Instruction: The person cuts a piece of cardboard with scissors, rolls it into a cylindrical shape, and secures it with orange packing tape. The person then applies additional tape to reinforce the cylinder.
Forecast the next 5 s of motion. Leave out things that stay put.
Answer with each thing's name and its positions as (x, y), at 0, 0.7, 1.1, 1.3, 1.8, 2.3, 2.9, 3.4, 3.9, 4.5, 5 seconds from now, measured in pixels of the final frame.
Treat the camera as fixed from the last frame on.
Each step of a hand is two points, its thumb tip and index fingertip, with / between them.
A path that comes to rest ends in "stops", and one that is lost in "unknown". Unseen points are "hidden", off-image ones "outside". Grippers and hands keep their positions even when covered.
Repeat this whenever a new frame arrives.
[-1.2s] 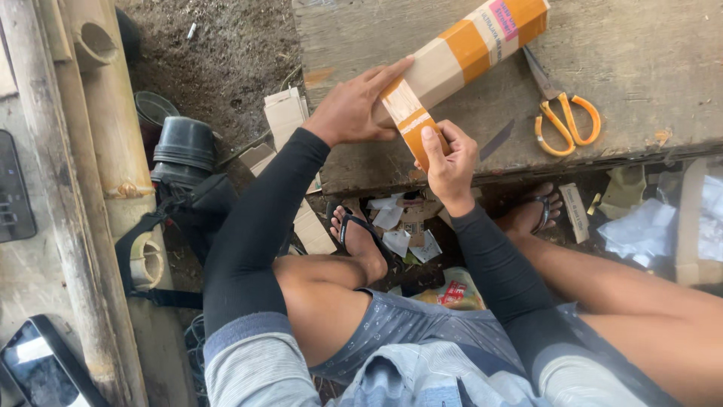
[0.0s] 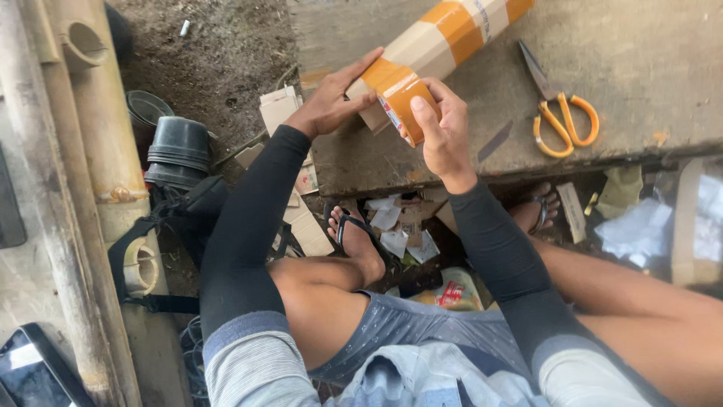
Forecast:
cardboard tube with orange tape bands: (443, 41) (441, 42) (444, 43) (450, 61) (447, 54) (440, 41) (440, 30) (434, 35) (431, 44) (430, 45) (426, 35)
orange packing tape roll: (410, 111) (414, 126) (420, 137) (424, 143) (404, 113) (371, 77) (375, 79) (412, 128) (409, 127) (378, 95) (391, 112)
left hand: (375, 100)/(377, 47) (391, 104)/(368, 56) (385, 106)/(366, 64) (384, 109)/(376, 85) (392, 137)/(369, 53) (386, 124)/(364, 63) (385, 110)/(348, 68) (387, 102)/(343, 59) (371, 100)/(348, 70) (376, 118)/(339, 63) (375, 104)/(333, 59)
right hand: (414, 97)/(403, 98) (427, 111)/(422, 127) (425, 124)/(421, 135) (430, 136)/(423, 134) (405, 107)/(398, 105) (372, 60)/(369, 65) (376, 61)/(376, 76) (409, 107)/(407, 120) (407, 114)/(405, 119) (384, 86)/(379, 81) (396, 86)/(391, 101)

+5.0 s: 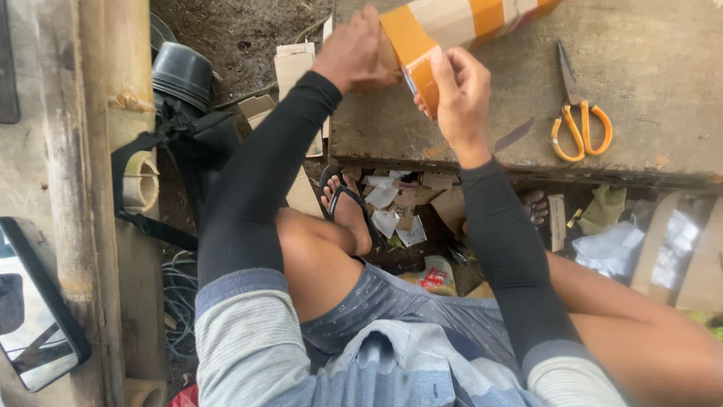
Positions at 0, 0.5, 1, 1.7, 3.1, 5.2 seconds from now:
cardboard tube with orange tape bands: (469, 16) (477, 29) (481, 29) (480, 9) (467, 25) hidden
orange packing tape roll: (426, 81) (429, 118) (434, 132) (444, 127) (462, 130) (407, 206)
thin dark cutter blade: (514, 135) (514, 135) (514, 135) (514, 135) (526, 86) (485, 93)
left hand: (400, 77)/(369, 20) (405, 76)/(366, 32) (410, 77)/(436, 31) (410, 89)/(446, 35) (469, 137)/(436, 56) (432, 212)/(440, 189)
right hand: (440, 54)/(428, 71) (440, 98)/(432, 111) (439, 121)/(431, 121) (453, 117)/(445, 114) (518, 92)/(515, 91) unknown

